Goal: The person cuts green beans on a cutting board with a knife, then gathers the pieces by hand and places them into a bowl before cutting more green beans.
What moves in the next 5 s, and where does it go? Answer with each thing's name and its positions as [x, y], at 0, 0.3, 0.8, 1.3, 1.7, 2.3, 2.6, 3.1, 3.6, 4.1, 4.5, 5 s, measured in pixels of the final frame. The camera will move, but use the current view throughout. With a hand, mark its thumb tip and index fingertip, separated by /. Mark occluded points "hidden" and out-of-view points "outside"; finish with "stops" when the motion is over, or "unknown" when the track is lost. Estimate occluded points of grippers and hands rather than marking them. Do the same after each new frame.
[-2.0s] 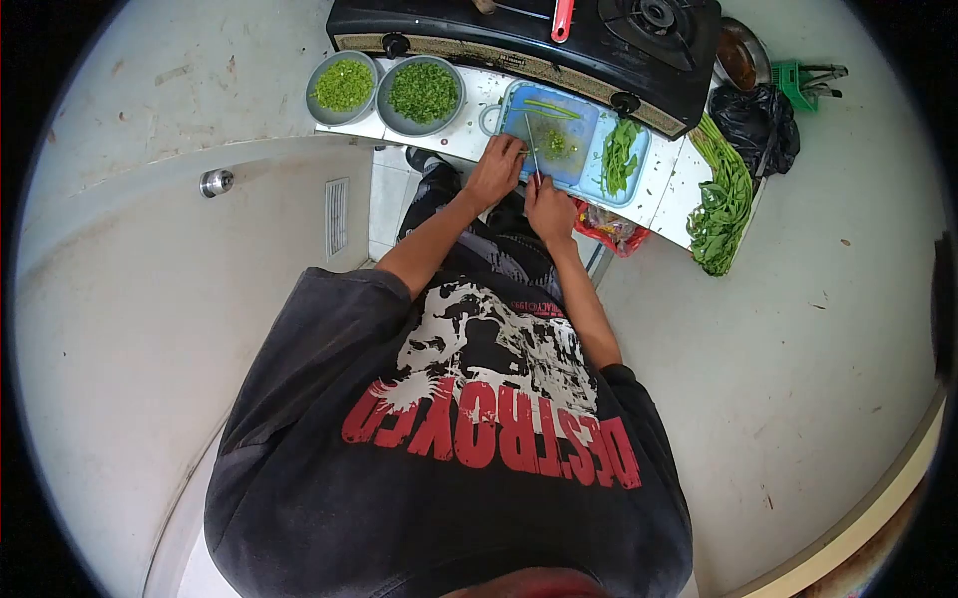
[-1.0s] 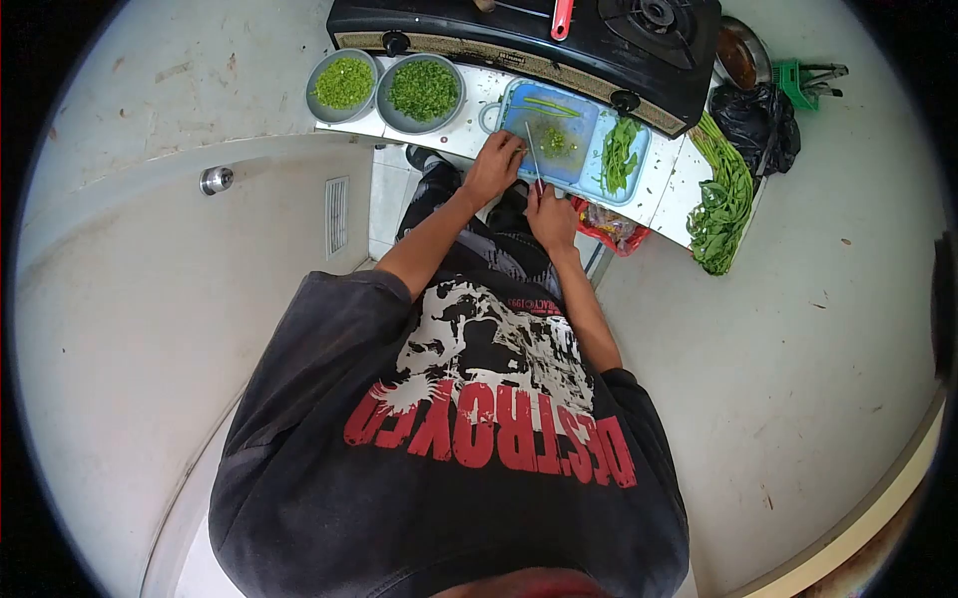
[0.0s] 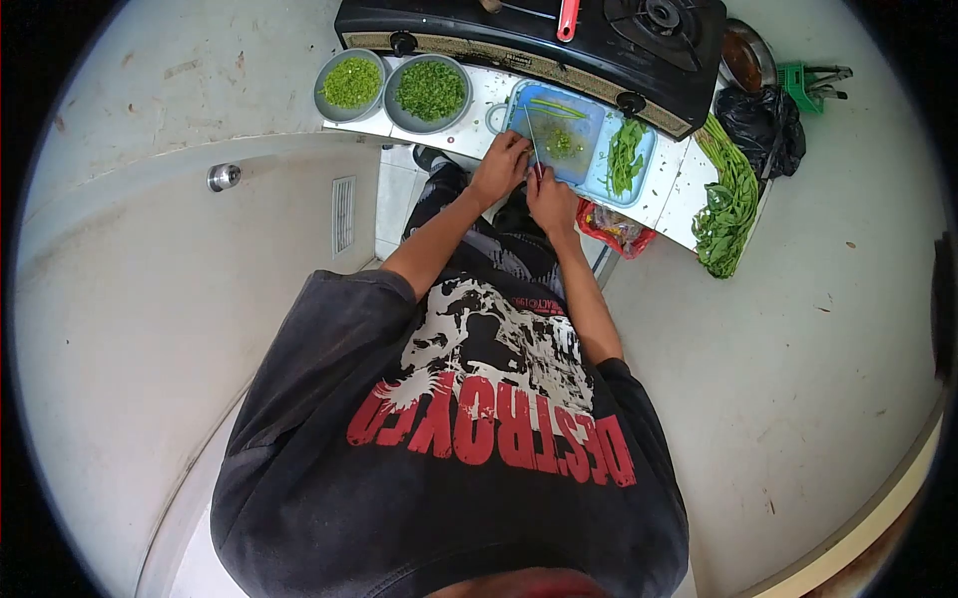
red-handled knife: [533, 142] [536, 155] [539, 153] [533, 144] [537, 160] [541, 155] [532, 146] [538, 164] [531, 145] [536, 157] [538, 155] [533, 146]
right hand: [530, 174]/[543, 180] [534, 184]/[546, 191] [537, 184]/[549, 192] [529, 173]/[542, 180] [535, 192]/[548, 199] [536, 183]/[548, 193] [529, 172]/[540, 180] [537, 193]/[548, 202] [529, 175]/[542, 183] [533, 185]/[545, 192] [535, 184]/[546, 192] [527, 172]/[540, 179]

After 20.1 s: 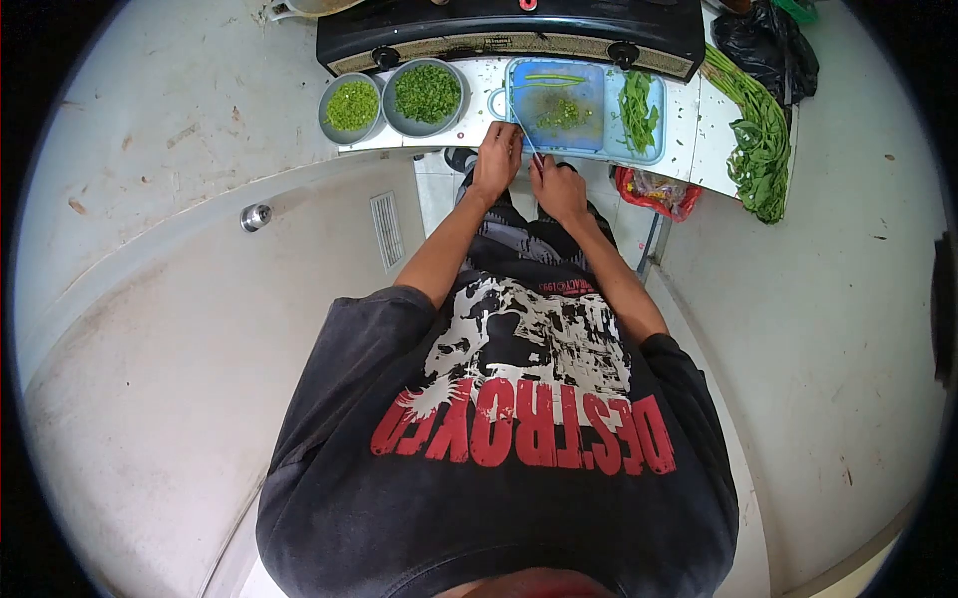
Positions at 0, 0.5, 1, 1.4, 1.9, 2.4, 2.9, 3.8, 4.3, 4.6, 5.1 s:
red-handled knife: [528, 138] [524, 133] [538, 136] [550, 134] [543, 142] [539, 142] [537, 130] [540, 127] [539, 133] [535, 125] [538, 135]
right hand: [531, 165]/[546, 169] [530, 160]/[545, 166] [545, 165]/[560, 170] [553, 165]/[567, 172] [547, 172]/[562, 175] [544, 171]/[560, 176] [547, 161]/[562, 166] [538, 155]/[554, 161] [536, 163]/[553, 170] [533, 156]/[550, 161] [534, 163]/[551, 171]

